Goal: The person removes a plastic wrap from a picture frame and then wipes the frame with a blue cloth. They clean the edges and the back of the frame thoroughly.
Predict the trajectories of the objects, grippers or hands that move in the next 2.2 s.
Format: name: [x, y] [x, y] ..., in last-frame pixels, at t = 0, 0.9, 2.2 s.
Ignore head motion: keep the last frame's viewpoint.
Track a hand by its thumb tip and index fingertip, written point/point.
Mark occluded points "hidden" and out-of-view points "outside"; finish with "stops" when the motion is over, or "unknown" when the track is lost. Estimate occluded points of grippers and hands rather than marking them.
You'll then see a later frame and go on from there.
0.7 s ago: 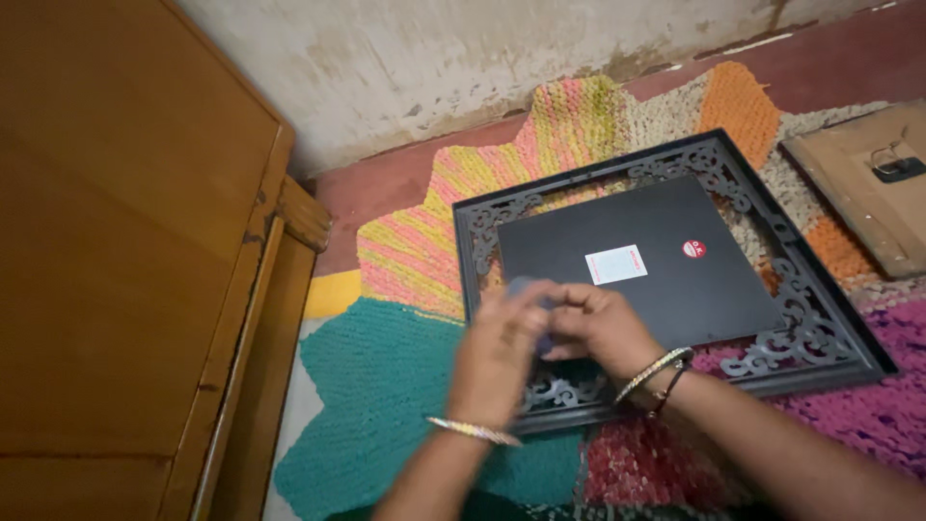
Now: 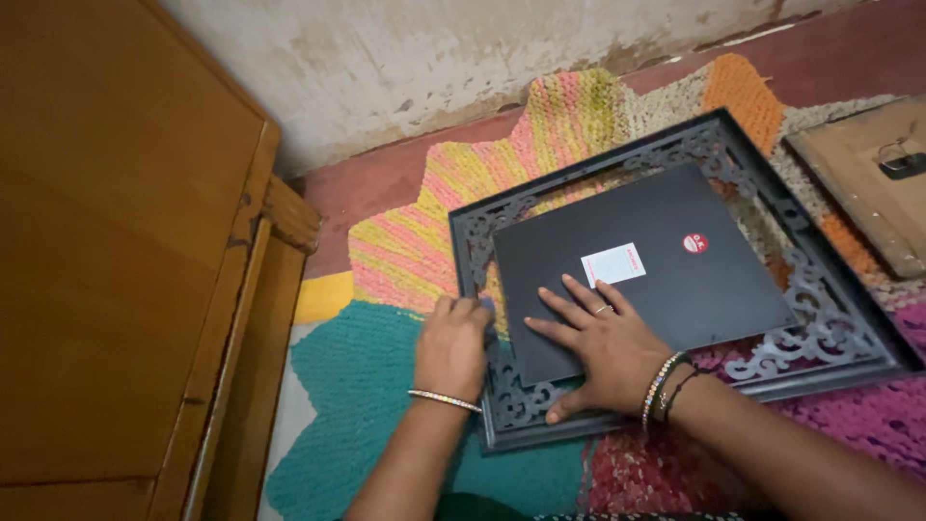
black ornate picture frame: [641, 269] [628, 263] [626, 258]
blue cloth: [488, 316] [492, 339] hidden
left hand: [479, 326]/[486, 311] [481, 346]/[479, 330] [502, 340]/[498, 310]
right hand: [554, 427]/[525, 317] [592, 450]/[532, 334] [566, 426]/[528, 315]

